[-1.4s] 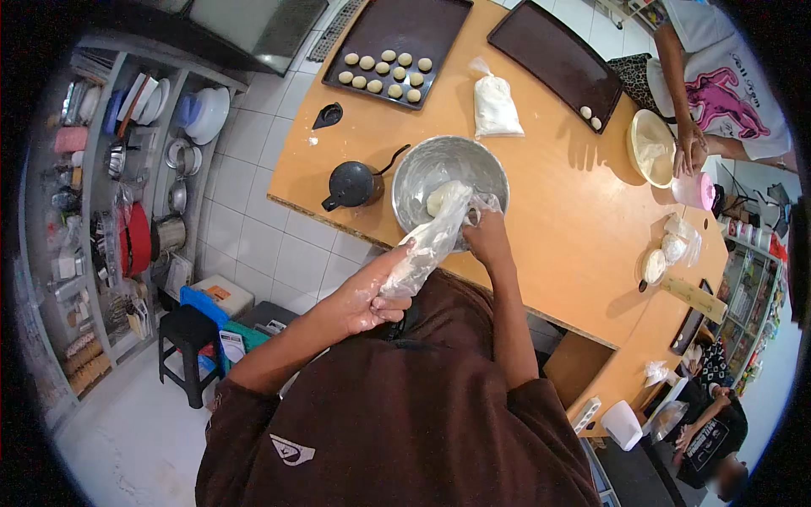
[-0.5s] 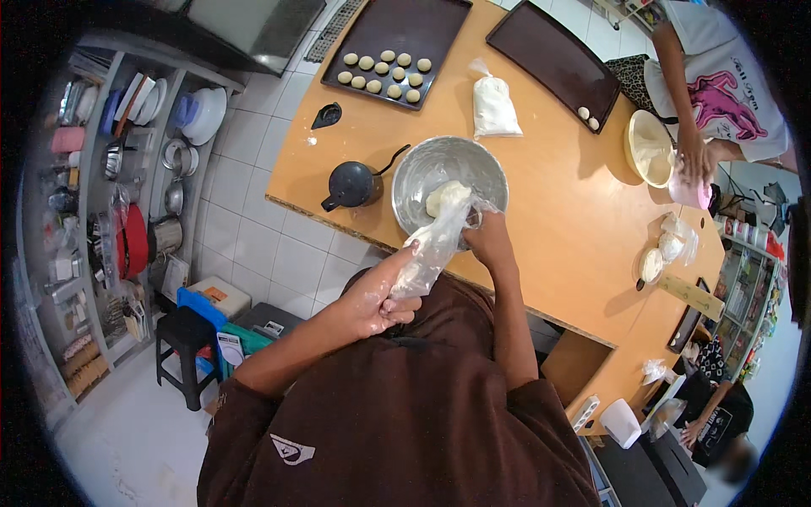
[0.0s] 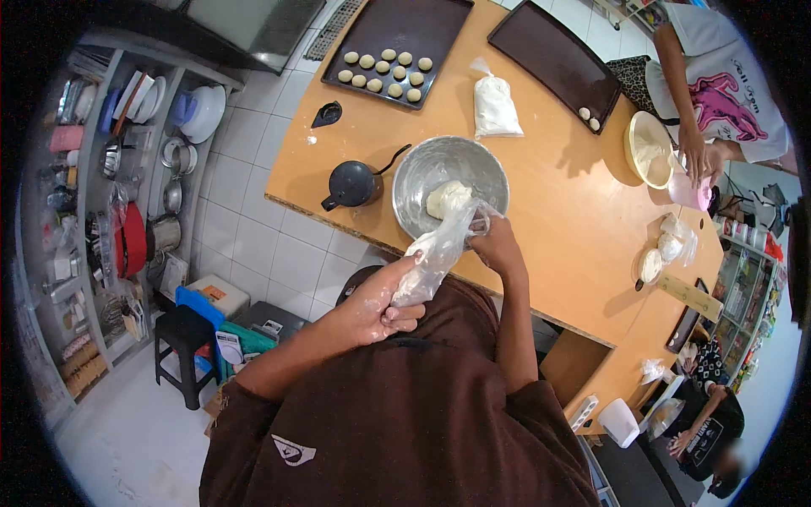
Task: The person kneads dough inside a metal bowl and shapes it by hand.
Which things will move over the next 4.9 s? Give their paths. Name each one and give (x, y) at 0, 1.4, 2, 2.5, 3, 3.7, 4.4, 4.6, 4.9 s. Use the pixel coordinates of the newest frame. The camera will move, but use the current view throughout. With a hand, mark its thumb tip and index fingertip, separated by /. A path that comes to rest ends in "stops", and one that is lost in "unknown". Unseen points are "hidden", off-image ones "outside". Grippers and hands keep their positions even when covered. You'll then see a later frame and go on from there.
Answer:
clear plastic bag with a little flour: (433, 256) (428, 258) (425, 262) (430, 256) (431, 253) (431, 243) (293, 161) (285, 140) (289, 132)
left hand: (416, 252)/(425, 280) (413, 262)/(414, 272) (413, 264)/(415, 277) (416, 258)/(419, 270) (414, 256)/(417, 268) (422, 266)/(420, 234) (308, 174)/(321, 187) (297, 142)/(306, 157) (296, 123)/(305, 139)
right hand: (467, 235)/(466, 213) (482, 213)/(479, 209) (482, 222)/(477, 209) (495, 220)/(490, 200) (489, 212)/(487, 198) (453, 245)/(449, 228) (457, 221)/(464, 205) (463, 207)/(465, 196) (452, 203)/(456, 187)

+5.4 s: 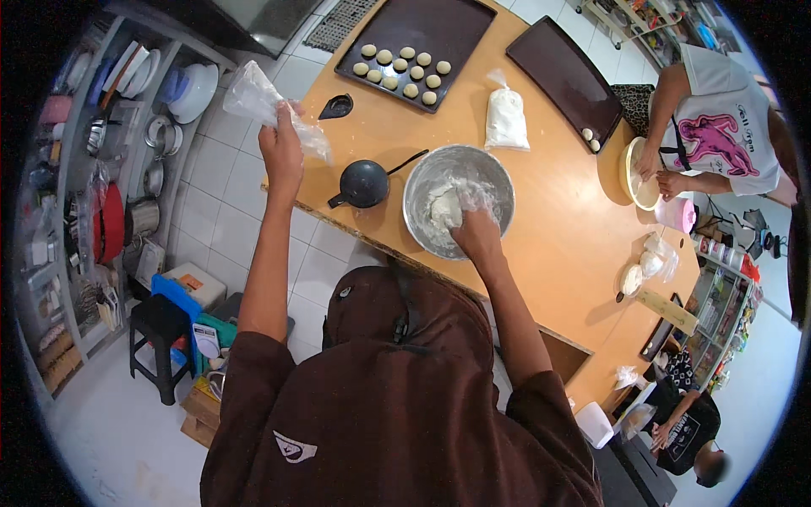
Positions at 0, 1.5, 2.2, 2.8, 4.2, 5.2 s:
clear plastic bag with a little flour: (271, 108) (333, 106) (325, 107) stops
large lump of white dough: (446, 209) (444, 203) (442, 201) (447, 202) (466, 188) (452, 192)
left hand: (281, 105)/(301, 110) (337, 101)/(336, 103) (290, 126)/(280, 118) (430, 225)/(423, 209) (431, 224)/(421, 194) (429, 222)/(421, 198)
right hand: (451, 230)/(457, 192) (451, 226)/(449, 187) (452, 230)/(452, 190) (454, 233)/(452, 192) (460, 198)/(477, 190) (456, 208)/(464, 195)

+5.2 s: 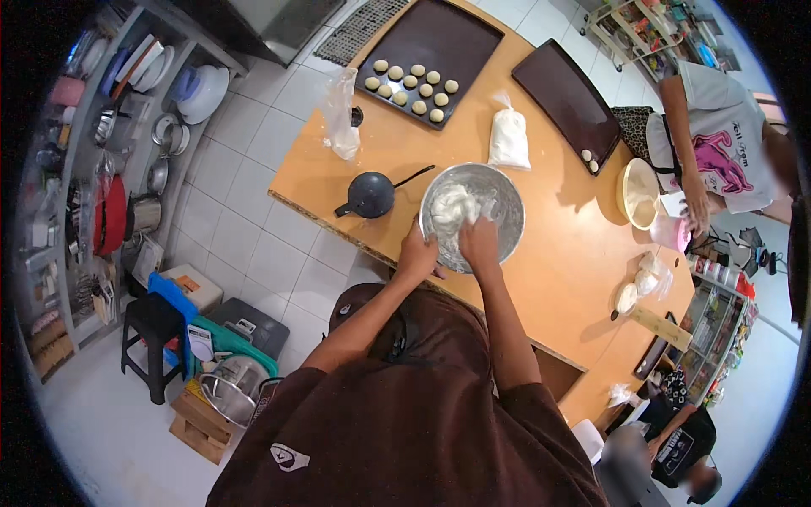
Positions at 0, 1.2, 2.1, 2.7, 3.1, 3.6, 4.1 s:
large lump of white dough: (456, 207) (471, 226) (457, 204) (461, 233) (460, 211) (457, 214) (452, 198)
right hand: (459, 222)/(467, 210) (471, 244)/(469, 218) (456, 197)/(465, 203) (476, 223)/(480, 218) (449, 217)/(463, 199) (494, 215)/(494, 206) (456, 199)/(469, 187)

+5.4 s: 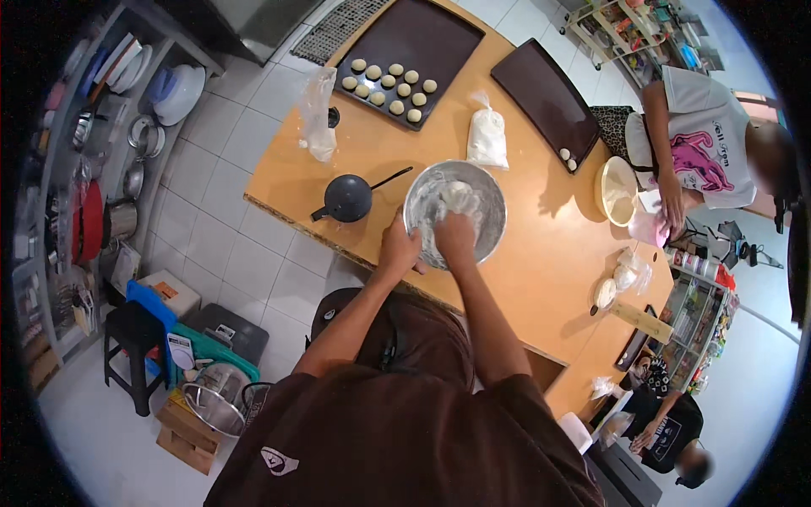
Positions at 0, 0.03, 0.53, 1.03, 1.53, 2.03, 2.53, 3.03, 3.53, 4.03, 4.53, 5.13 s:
large lump of white dough: (459, 198) (452, 197) (433, 232) (426, 216) (444, 221) (436, 231) (427, 228) (424, 225) (420, 214) (429, 225) (422, 214) (450, 207)
right hand: (437, 221)/(447, 224) (436, 220)/(445, 222) (443, 239)/(444, 221) (417, 228)/(424, 202) (446, 228)/(451, 208) (443, 227)/(446, 223) (435, 228)/(446, 227) (412, 239)/(417, 228) (425, 205)/(435, 197) (433, 245)/(437, 229) (407, 222)/(412, 197) (449, 211)/(461, 199)

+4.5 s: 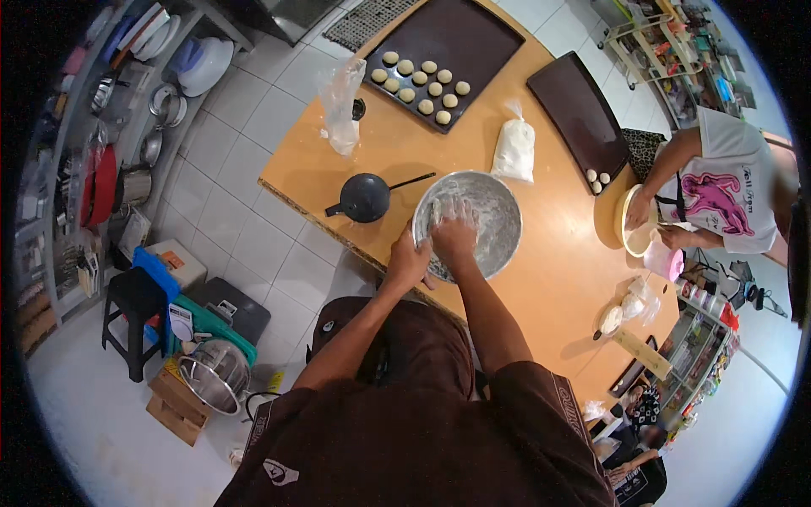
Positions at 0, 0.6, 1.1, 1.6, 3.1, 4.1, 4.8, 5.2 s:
large lump of white dough: (446, 218) (476, 215) (472, 216) (445, 241) (446, 227) (455, 236) (443, 219) (444, 213)
right hand: (430, 224)/(439, 199) (475, 220)/(488, 209) (466, 221)/(482, 205) (453, 243)/(463, 230) (438, 237)/(447, 232) (453, 243)/(460, 232) (432, 226)/(444, 223) (444, 205)/(455, 210)

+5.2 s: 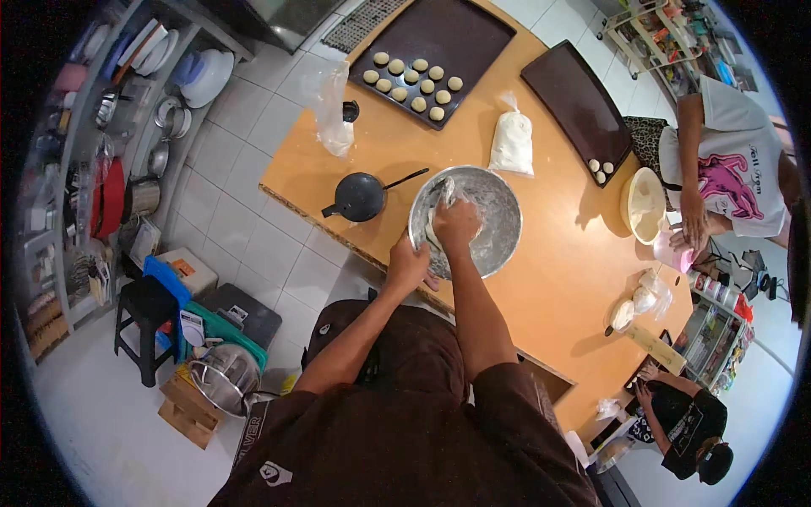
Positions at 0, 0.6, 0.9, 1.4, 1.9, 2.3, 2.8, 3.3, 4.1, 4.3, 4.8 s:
large lump of white dough: (441, 212) (462, 231) (458, 230) (449, 215) (451, 219) (495, 199) (444, 219) (460, 200) (445, 225) (448, 215) (441, 210)
left hand: (429, 244)/(423, 227) (431, 242)/(427, 233) (427, 245)/(420, 226) (431, 232)/(428, 226) (436, 227)/(432, 226) (431, 237)/(426, 222) (434, 238)/(430, 217) (430, 237)/(426, 218) (433, 239)/(429, 221) (433, 237)/(429, 223) (443, 235)/(440, 218)
right hand: (441, 203)/(453, 208) (447, 231)/(471, 213) (443, 232)/(461, 216) (460, 198)/(467, 213) (442, 233)/(469, 206) (479, 209)/(485, 214) (438, 233)/(445, 223) (446, 209)/(456, 201) (436, 244)/(441, 218) (435, 227)/(446, 201) (466, 224)/(474, 214)

